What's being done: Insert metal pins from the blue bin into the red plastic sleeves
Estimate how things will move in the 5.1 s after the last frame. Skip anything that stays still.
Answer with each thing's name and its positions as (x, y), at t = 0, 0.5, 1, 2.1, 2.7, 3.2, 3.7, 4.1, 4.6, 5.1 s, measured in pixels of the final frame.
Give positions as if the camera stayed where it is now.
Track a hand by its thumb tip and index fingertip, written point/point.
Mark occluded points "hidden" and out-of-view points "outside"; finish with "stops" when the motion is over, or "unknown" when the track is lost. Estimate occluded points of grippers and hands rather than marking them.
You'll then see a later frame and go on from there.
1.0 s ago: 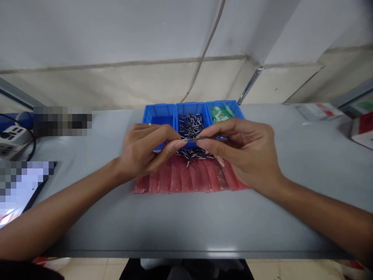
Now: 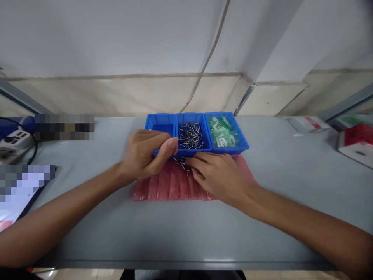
small metal pin: hidden hidden hidden hidden hidden hidden hidden (187, 155) (190, 146) (190, 143)
left hand: (176, 141)/(177, 155) (186, 153)/(184, 146) (187, 155)/(183, 151) (182, 151)/(176, 158) (181, 147)/(174, 152) unknown
right hand: (194, 167)/(186, 166) (200, 147)/(198, 147) (198, 153)/(199, 146) (198, 156)/(197, 149) (199, 150)/(201, 146) (198, 147)/(189, 147) (190, 175)/(190, 179) (191, 157)/(188, 158) (195, 151)/(198, 147) (200, 147)/(201, 140)

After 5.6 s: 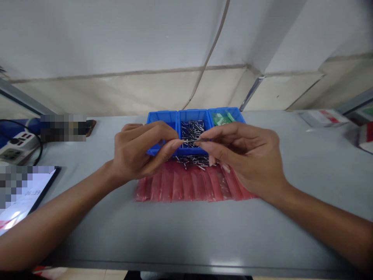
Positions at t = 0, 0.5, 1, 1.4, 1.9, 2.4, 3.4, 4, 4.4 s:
small metal pin: hidden hidden hidden hidden hidden hidden (197, 146) (193, 142) (187, 143)
left hand: (181, 141)/(179, 145) (185, 145)/(181, 140) (182, 145)/(178, 152) (189, 154)/(184, 136) (187, 146)/(181, 141) (169, 122)/(173, 138) (192, 159)/(187, 147) (184, 146)/(183, 144) (180, 145)/(179, 141)
right hand: (203, 145)/(204, 137) (204, 144)/(205, 137) (203, 148)/(205, 140) (206, 141)/(208, 136) (206, 143)/(207, 137) (210, 137)/(201, 135) (207, 148)/(206, 143) stops

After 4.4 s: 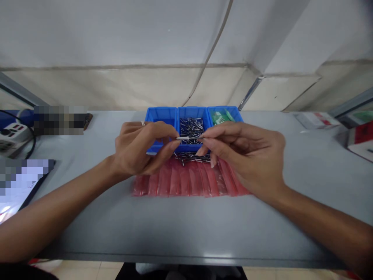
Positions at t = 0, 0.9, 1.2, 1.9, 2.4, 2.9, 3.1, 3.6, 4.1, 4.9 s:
small metal pin: (187, 138) (191, 144) (189, 141) (190, 141) (197, 126) hidden hidden hidden hidden hidden
small metal pin: hidden hidden hidden hidden hidden hidden hidden hidden (193, 143) (202, 131)
left hand: (180, 141)/(180, 137) (183, 149)/(176, 148) (186, 147)/(180, 141) (181, 140)/(176, 143) (176, 140)/(163, 152) (179, 141)/(162, 154) (177, 140)/(162, 154) (177, 138)/(161, 153) (188, 146)/(183, 143) (195, 158)/(190, 146)
right hand: (208, 142)/(207, 135) (200, 146)/(201, 141) (201, 144)/(200, 139) (201, 146)/(201, 139) (216, 125)/(214, 117) (208, 160)/(198, 162) (204, 160)/(193, 156) (202, 150)/(187, 148) (201, 146)/(194, 147) (206, 138)/(215, 137)

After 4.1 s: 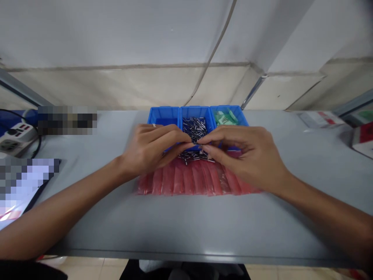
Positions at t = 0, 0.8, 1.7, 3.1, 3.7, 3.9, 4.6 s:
small metal pin: (196, 144) (206, 132) (198, 138) (195, 146) (191, 139) (197, 143) hidden
left hand: (192, 147)/(187, 143) (198, 159)/(193, 147) (192, 140)/(188, 141) (188, 145)/(181, 154) (195, 145)/(186, 139) (196, 148)/(185, 148) (187, 143)/(189, 135)
right hand: (205, 147)/(198, 147) (210, 139)/(219, 137) (209, 145)/(208, 135) (204, 150)/(205, 144) (209, 146)/(211, 139) (207, 148)/(208, 141) (205, 163)/(192, 161)

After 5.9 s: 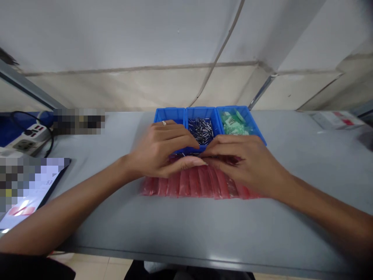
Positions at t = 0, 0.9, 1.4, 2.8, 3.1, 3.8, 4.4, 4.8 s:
small metal pin: (198, 155) (203, 140) (204, 144) hidden hidden hidden hidden hidden
left hand: (202, 162)/(198, 152) (196, 143)/(192, 145) (197, 147)/(189, 150) (184, 124)/(178, 144) unknown
right hand: (205, 158)/(200, 161) (220, 146)/(218, 137) (216, 147)/(216, 140) (207, 158)/(197, 158) (204, 163)/(190, 159) (218, 142)/(215, 138) (215, 145)/(214, 140) (213, 149)/(212, 139)

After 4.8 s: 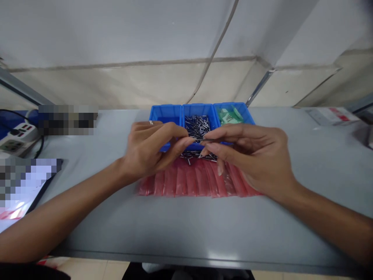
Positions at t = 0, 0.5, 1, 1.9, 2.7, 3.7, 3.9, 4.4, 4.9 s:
small metal pin: (199, 140) (199, 143) (196, 142) (203, 127) hidden hidden hidden hidden hidden
small metal pin: hidden hidden hidden hidden hidden (200, 139) (199, 139) (197, 148) (195, 145)
left hand: (194, 140)/(185, 141) (193, 144)/(177, 152) (197, 151)/(183, 147) (169, 118)/(175, 140) (175, 120)/(177, 143) (197, 140)/(201, 136) (200, 144)/(194, 141) (203, 151)/(192, 154) (204, 156)/(192, 143)
right hand: (209, 147)/(209, 137) (209, 145)/(208, 138) (212, 145)/(210, 138) (219, 130)/(214, 121) (199, 165)/(191, 166) (206, 147)/(205, 131) (208, 146)/(206, 136) (207, 152)/(207, 143) (210, 149)/(210, 141)

